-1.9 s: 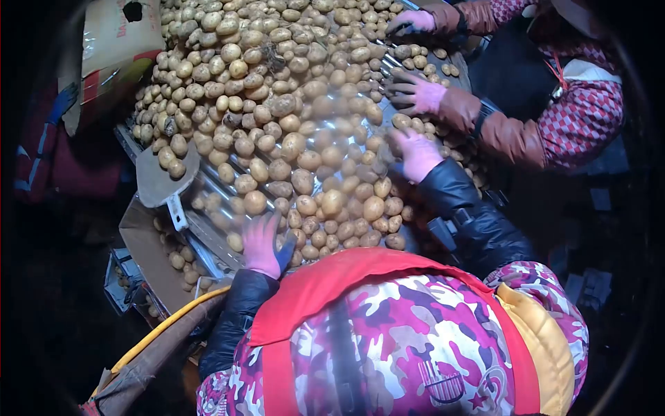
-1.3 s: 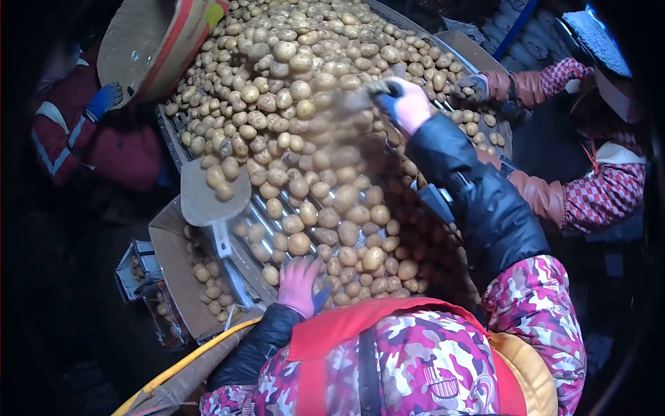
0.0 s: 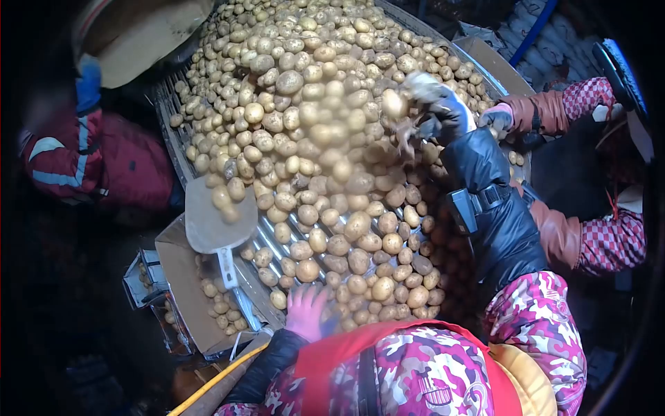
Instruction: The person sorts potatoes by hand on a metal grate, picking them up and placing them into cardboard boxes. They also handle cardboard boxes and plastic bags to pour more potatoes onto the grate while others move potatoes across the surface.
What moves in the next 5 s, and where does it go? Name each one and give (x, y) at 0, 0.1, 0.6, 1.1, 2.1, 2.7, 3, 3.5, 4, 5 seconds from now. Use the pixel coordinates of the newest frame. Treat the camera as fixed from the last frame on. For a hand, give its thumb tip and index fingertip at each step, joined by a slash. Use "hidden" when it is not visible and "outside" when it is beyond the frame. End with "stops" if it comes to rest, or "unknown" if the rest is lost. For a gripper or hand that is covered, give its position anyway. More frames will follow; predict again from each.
crumpled dirty plastic scrap: (406, 130) (400, 137) (410, 121) (394, 188) (370, 286) (353, 272) (350, 287) (342, 279) (338, 284) (348, 291)
left hand: (336, 317)/(327, 288) (336, 317)/(328, 289) (335, 317)/(327, 287) (342, 293)/(332, 265) (341, 275)/(368, 264) (359, 295)/(338, 258) (332, 275)/(327, 256) (341, 284)/(346, 275) (328, 273)/(339, 270) (333, 291)/(344, 278)
right hand: (419, 101)/(410, 91) (402, 127)/(397, 120) (404, 132)/(404, 131) (395, 203)/(376, 185) (367, 283)/(357, 279) (348, 289)/(335, 286) (344, 289)/(335, 288) (347, 287)/(338, 267) (357, 298)/(354, 291) (365, 285)/(357, 278)

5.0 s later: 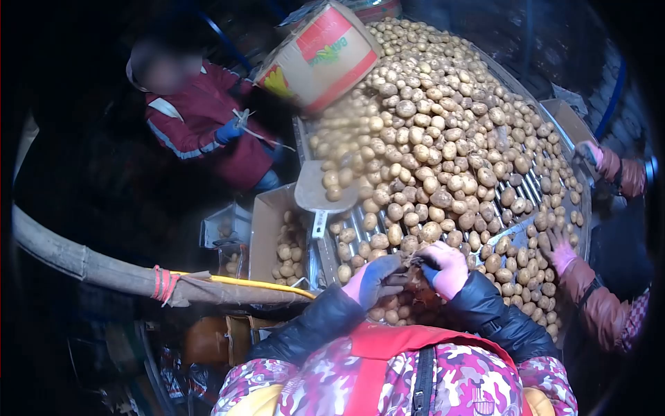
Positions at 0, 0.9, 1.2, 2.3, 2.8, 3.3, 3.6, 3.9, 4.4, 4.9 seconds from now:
crumpled dirty plastic scrap: (406, 266) (246, 234) (222, 228) hidden hidden hidden hidden hidden hidden hidden
oval yellow potato: hidden hidden hidden hidden hidden hidden (476, 213) (391, 277) (385, 287) (378, 300)
large yellow potato: hidden hidden hidden hidden hidden hidden hidden hidden (430, 247) (387, 279)
left hand: (395, 259)/(407, 259) (265, 287)/(273, 285) (204, 221)/(213, 222) (294, 303)/(289, 292) (327, 310)/(328, 303) (385, 293)/(391, 281) (404, 270)/(411, 267) (400, 273)/(402, 259) (399, 291)/(400, 266) (385, 291)/(398, 275)
right hand: (421, 265)/(417, 256) (425, 278)/(421, 277) (425, 275)/(421, 275) (417, 226)/(418, 208) (483, 216)/(490, 202) (474, 183)/(475, 163) (467, 215)/(472, 202) (418, 250)/(417, 230) (435, 245)/(427, 237) (401, 285)/(389, 263)

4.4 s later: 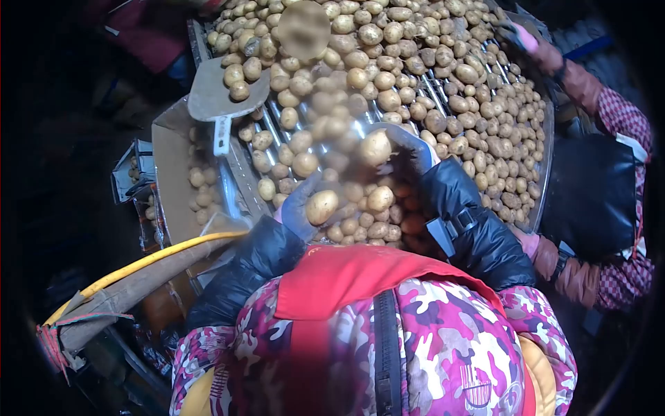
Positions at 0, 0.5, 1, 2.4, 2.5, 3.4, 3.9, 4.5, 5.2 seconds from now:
oval yellow potato: (322, 206) (317, 226) (244, 295) hidden hidden hidden hidden hidden hidden
large yellow potato: (375, 148) (323, 197) (229, 271) hidden hidden hidden hidden hidden hidden
left hand: (341, 210)/(337, 175) (324, 214)/(337, 189) (233, 283)/(239, 264) (322, 184)/(318, 160) (331, 157)/(320, 129) (371, 197)/(387, 179) (355, 189)/(363, 158) (355, 188)/(362, 158) (356, 190)/(355, 155)
right hand: (384, 145)/(369, 134) (344, 204)/(322, 173) (372, 197)/(363, 182) (458, 149)/(469, 130) (454, 155)/(471, 133) (399, 170)/(392, 155) (417, 85)/(418, 77) (398, 67)/(398, 69) (395, 81)/(402, 76)

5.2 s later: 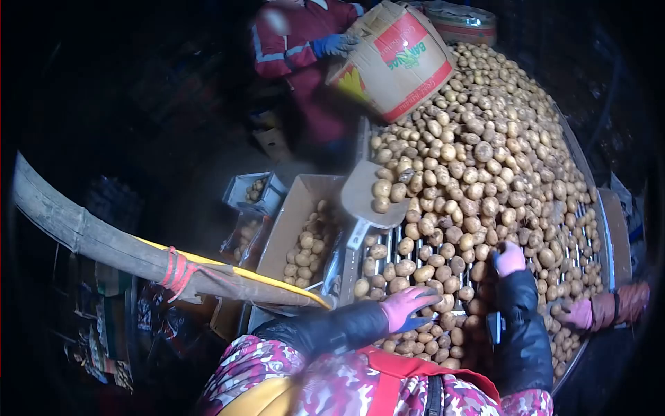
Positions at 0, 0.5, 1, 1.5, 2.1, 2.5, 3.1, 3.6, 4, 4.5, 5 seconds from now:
left hand: (426, 322)/(438, 297) (412, 308)/(423, 319) (401, 336)/(415, 332) (400, 332)/(409, 332) (404, 334)/(416, 334) (409, 336)/(423, 333) (401, 340)/(415, 337) (407, 331)/(417, 332) (408, 334)/(417, 331) (406, 334)/(417, 334) (410, 329)/(420, 328)
right hand: (492, 251)/(498, 247) (447, 294)/(458, 268) (480, 283)/(491, 257) (479, 283)/(491, 258) (479, 283)/(494, 261) stops

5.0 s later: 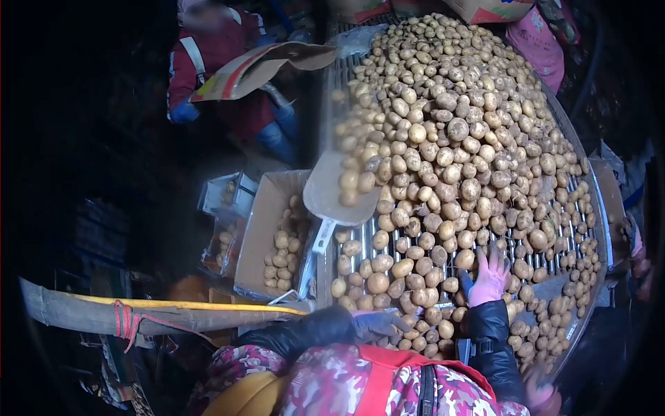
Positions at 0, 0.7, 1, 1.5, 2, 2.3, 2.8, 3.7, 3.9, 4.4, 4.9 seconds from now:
round speckled potato: hidden hidden hidden hidden (372, 284) (359, 324) (355, 323) (376, 338) (382, 341) (376, 329) (364, 314)
round yellow potato: hidden hidden hidden hidden hidden hidden hidden (402, 332) (400, 341) (391, 315) (375, 296)
left hand: (392, 329)/(405, 324) (318, 360)/(327, 357) (278, 345)/(271, 332) (385, 291)/(391, 273) (385, 287)/(382, 277) (361, 310)/(370, 307) (361, 308)/(370, 308) (396, 323)/(412, 315) (408, 326)/(421, 325) (380, 301)/(403, 312) (364, 286)/(387, 295)
right hand: (463, 273)/(481, 248) (466, 267)/(480, 243) (463, 270)/(480, 247) (439, 340)/(454, 316) (398, 323)/(399, 298) (453, 301)/(463, 280) (434, 312)/(442, 296) (399, 338)/(405, 309) (495, 292)/(511, 272) (481, 299)/(487, 299) (399, 306)/(412, 287)

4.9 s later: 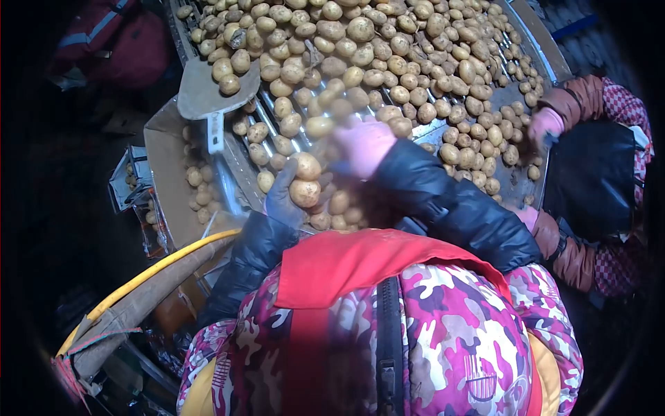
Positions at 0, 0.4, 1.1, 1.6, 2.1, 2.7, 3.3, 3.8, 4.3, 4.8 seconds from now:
round speckled potato: (304, 192) (302, 216) (307, 225) hidden hidden hidden hidden hidden hidden hidden
round yellow potato: (306, 166) (296, 190) (284, 214) hidden hidden hidden hidden hidden hidden hidden
round tan potato: hidden (337, 148) (307, 194) hidden hidden hidden hidden hidden hidden hidden
left hand: (286, 161)/(319, 159) (278, 177)/(317, 170) (273, 195)/(303, 174) (163, 247)/(178, 223) (242, 250)/(253, 242) (296, 222)/(308, 227) (329, 195)/(341, 201) (344, 191)/(345, 175) (301, 166)/(338, 167) (301, 166)/(338, 183)
right hand: (338, 164)/(342, 138) (346, 161)/(342, 129) (337, 226)/(326, 193) (282, 145)/(277, 132) (261, 181)/(256, 178) (370, 195)/(360, 175) (365, 146)/(371, 120) (365, 151)/(377, 139) (352, 176)/(349, 151) (340, 194)/(341, 182)

